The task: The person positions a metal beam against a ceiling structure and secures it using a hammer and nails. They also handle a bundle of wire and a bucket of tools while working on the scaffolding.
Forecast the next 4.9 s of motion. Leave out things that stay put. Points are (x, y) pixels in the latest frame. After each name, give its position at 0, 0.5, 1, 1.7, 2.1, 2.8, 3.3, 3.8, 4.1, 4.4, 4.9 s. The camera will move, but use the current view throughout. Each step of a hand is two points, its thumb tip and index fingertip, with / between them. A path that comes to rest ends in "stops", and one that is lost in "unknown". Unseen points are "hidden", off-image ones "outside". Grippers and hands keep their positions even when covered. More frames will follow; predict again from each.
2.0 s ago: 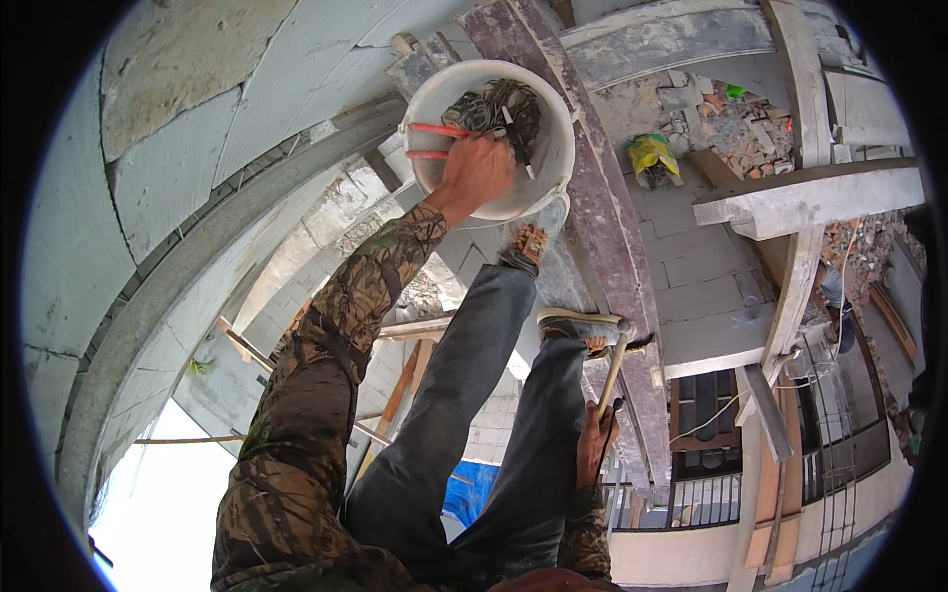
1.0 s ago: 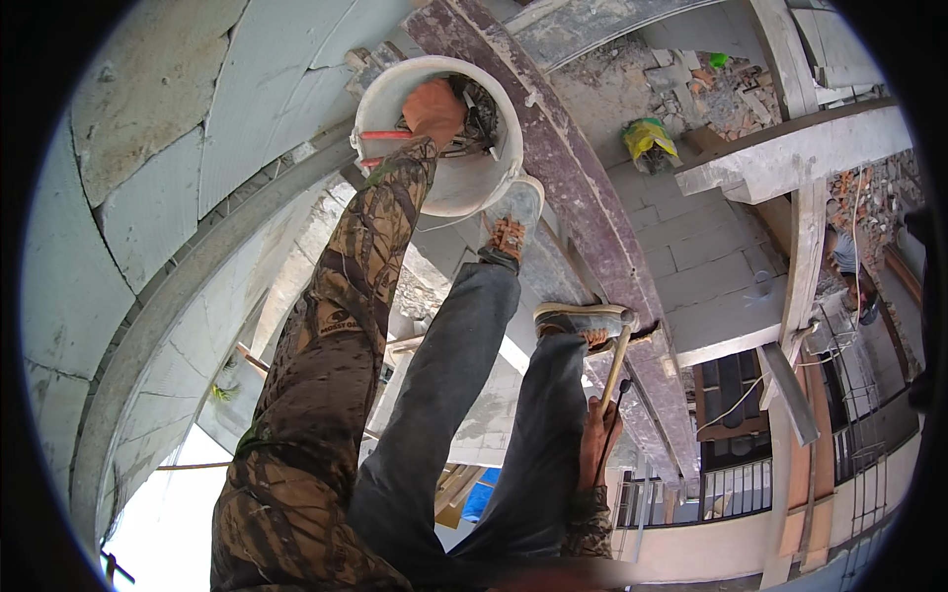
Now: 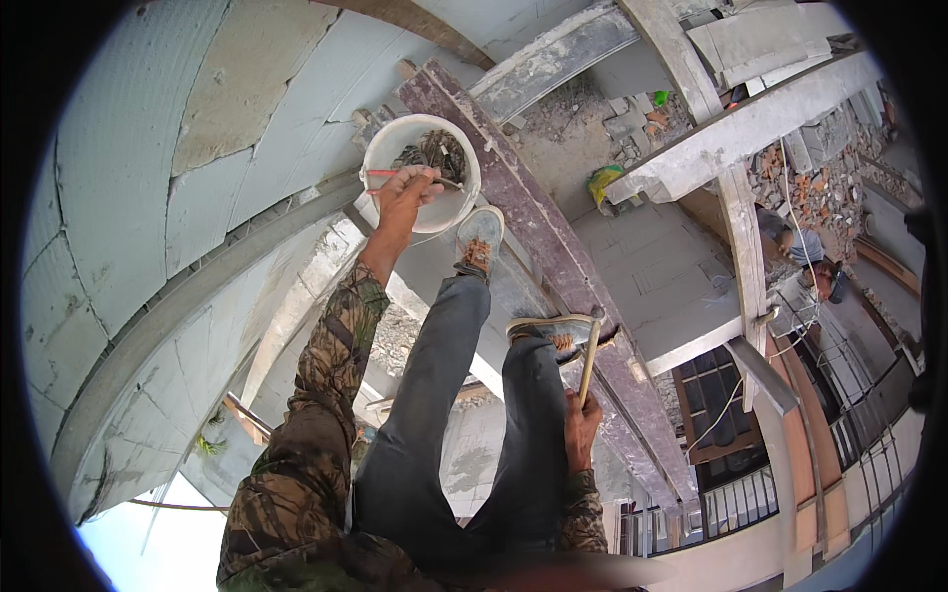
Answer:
wooden-handled hammer: (590, 360) (653, 396) (611, 450) (634, 441) (652, 434) (721, 395) (865, 239) hidden hidden hidden hidden
metal nail: (447, 184) (418, 273) hidden hidden hidden hidden hidden hidden hidden hidden hidden
left hand: (426, 174)/(430, 173) (437, 262)/(433, 262) (439, 163)/(434, 165) (419, 168)/(410, 160) (379, 318)/(379, 305) (260, 263)/(275, 243) unknown
right hand: (570, 391)/(572, 408) (630, 444)/(634, 457) (596, 471)/(594, 485) (574, 466)/(572, 475) (632, 455)/(630, 463) (697, 427)/(702, 430) (851, 306)/(842, 309) unknown

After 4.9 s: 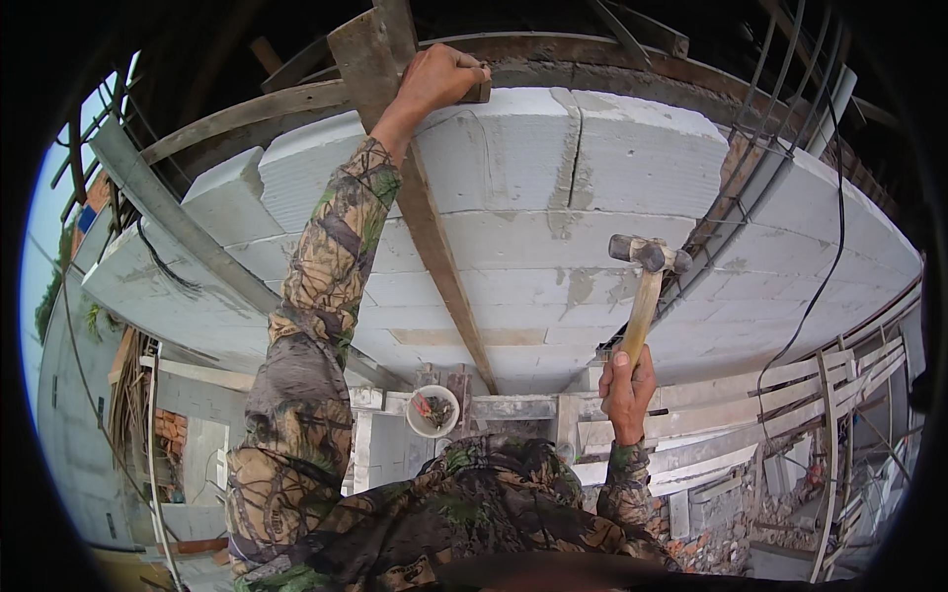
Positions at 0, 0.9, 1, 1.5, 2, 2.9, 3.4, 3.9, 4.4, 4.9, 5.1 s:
wooden-handled hammer: (644, 300) (525, 27) (516, 41) (515, 30) (509, 54) (512, 57) (525, 61) (622, 240) (566, 468) (571, 500) (570, 505)
left hand: (485, 72)/(479, 68) (486, 73)/(478, 68) (486, 74)/(477, 70) (483, 77)/(478, 71) (482, 84)/(469, 68) (478, 86)/(440, 56) (476, 87)/(442, 55) (451, 256)/(437, 243) (441, 433)/(440, 434) (446, 417)/(447, 417) (447, 415)/(449, 417)
right hand: (622, 352)/(613, 353) (549, 65)/(557, 43) (541, 65)/(552, 44) (542, 62)/(553, 44) (535, 58)/(548, 37) (534, 70)/(545, 53) (542, 70)/(545, 64) (600, 270)/(602, 277) (567, 481)/(577, 485) (564, 512)/(574, 516) (562, 517)/(571, 520)

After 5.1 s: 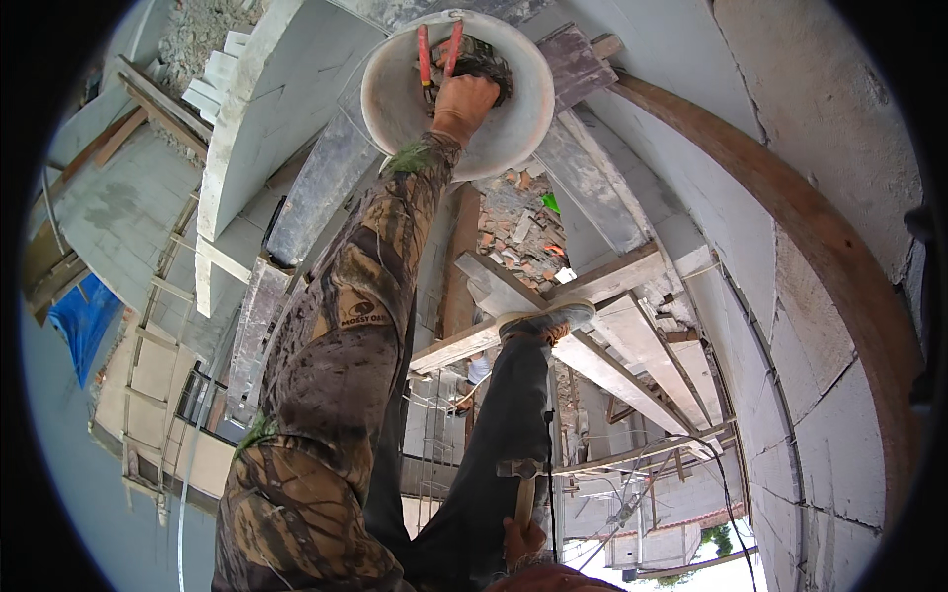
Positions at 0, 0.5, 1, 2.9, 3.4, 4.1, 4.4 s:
wooden-handled hammer: (524, 497) (522, 492) (545, 474) hidden hidden hidden hidden
right hand: (506, 519)/(511, 531) (506, 518)/(507, 530) (528, 502)/(528, 507) unknown

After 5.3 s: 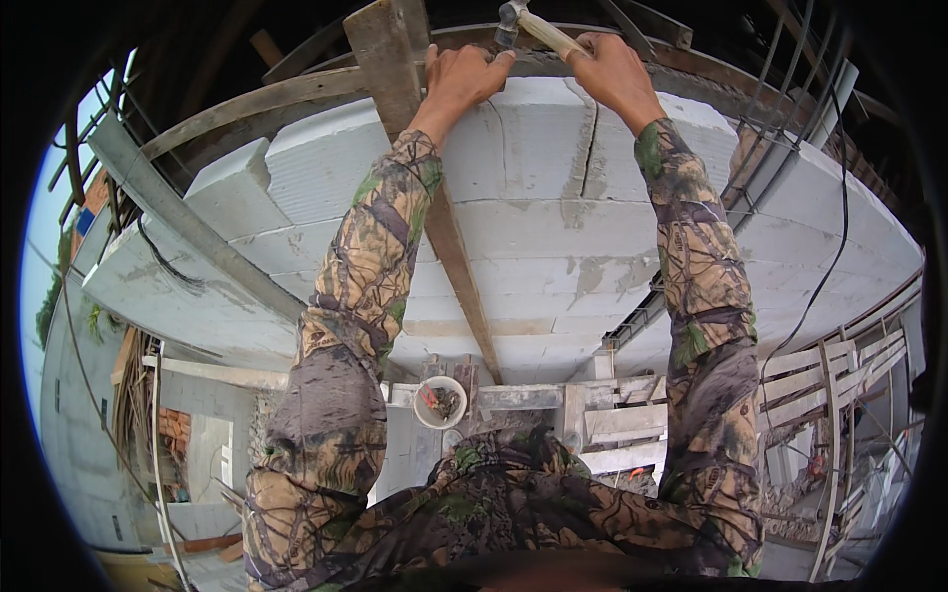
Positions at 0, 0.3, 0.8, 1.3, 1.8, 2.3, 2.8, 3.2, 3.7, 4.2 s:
wooden-handled hammer: (547, 34) (543, 24) (561, 13) (534, 33) (538, 40) (536, 41) (538, 44) (539, 47) (537, 53) (544, 47)
left hand: (509, 60)/(489, 65) (506, 55)/(497, 55) (499, 81)/(495, 65) stops
right hand: (568, 53)/(577, 50) (565, 39)/(576, 29) (581, 24)/(587, 20) (553, 46)/(564, 34) (559, 49)/(572, 41) (557, 49)/(567, 39) (562, 53)/(573, 56) (561, 59)/(573, 49) (561, 63)/(572, 55) (566, 56)/(577, 46)

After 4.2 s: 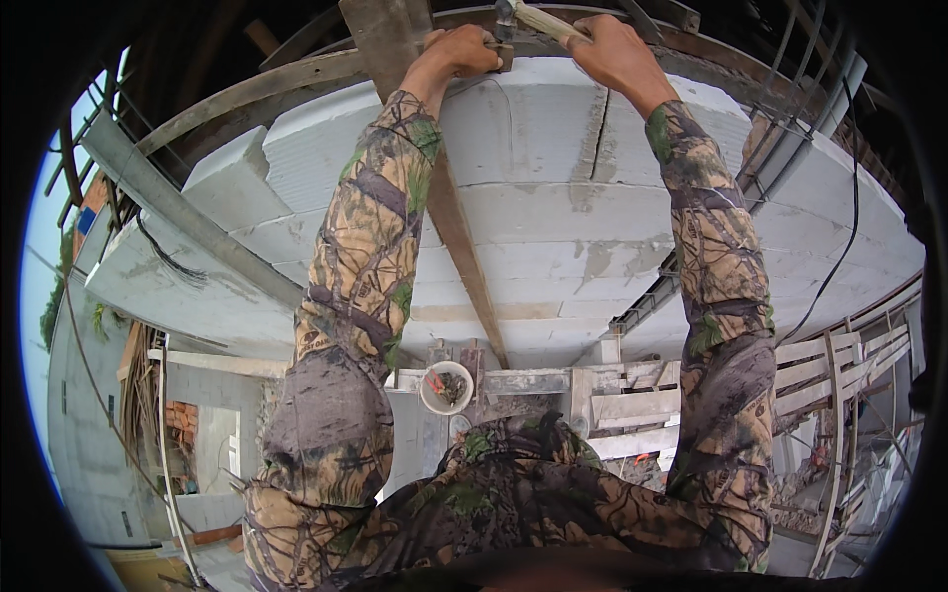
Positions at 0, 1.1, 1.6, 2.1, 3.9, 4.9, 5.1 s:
wooden-handled hammer: (544, 22) (551, 28) (613, 69) (622, 45) hidden hidden hidden
bundle of dark tie wire: (159, 252) (159, 252) (159, 252) (159, 252) (144, 267) (198, 445) (214, 445)
left hand: (497, 64)/(488, 51) (498, 68)/(489, 53) (500, 65)/(492, 54) (257, 191)/(251, 178) (102, 240)/(108, 244) (214, 450)/(212, 430) (203, 441)/(209, 418)
right hand: (568, 31)/(580, 21) (571, 43)/(582, 35) (642, 74)/(632, 56) (638, 39)/(652, 32) (648, 22)/outside (193, 443)/(198, 443) (209, 431)/(212, 430)

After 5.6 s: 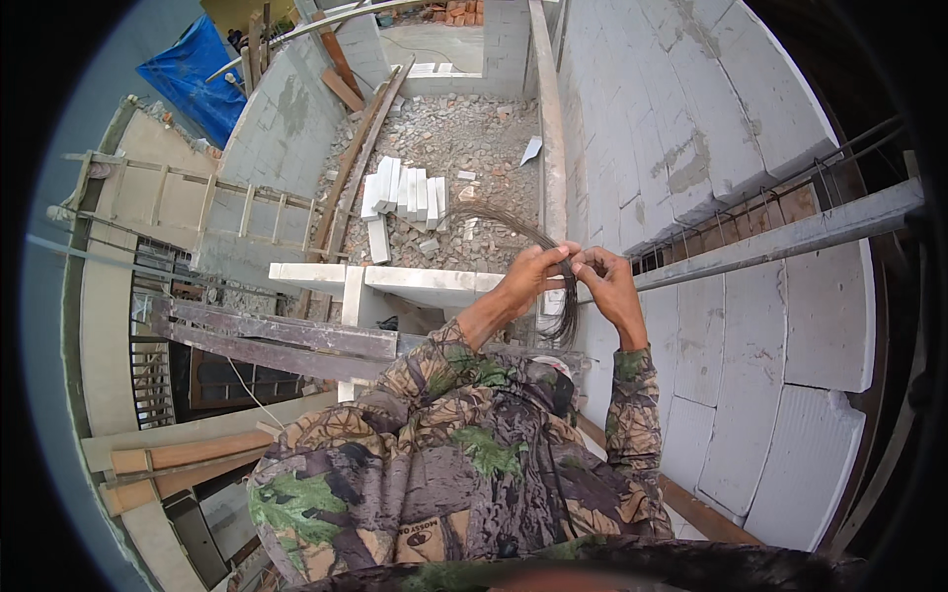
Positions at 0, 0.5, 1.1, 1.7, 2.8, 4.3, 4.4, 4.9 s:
bundle of dark tie wire: (552, 249) (547, 269) (547, 291) (548, 298) (577, 264) (832, 167) (832, 167) hidden
single strand of tie wire: hidden hidden hidden hidden (771, 467) outside (674, 571) (657, 412)
left hand: (563, 249)/(576, 253) (551, 266)/(568, 267) (550, 277)/(568, 279) (560, 296)/(569, 304) (589, 275)/(589, 270) (735, 48)/(743, 38) (712, 188)/(743, 166) (675, 331)/(668, 331)
right hand: (575, 266)/(574, 270) (559, 279)/(559, 288) (570, 283)/(566, 288) (564, 267)/(568, 277) unknown

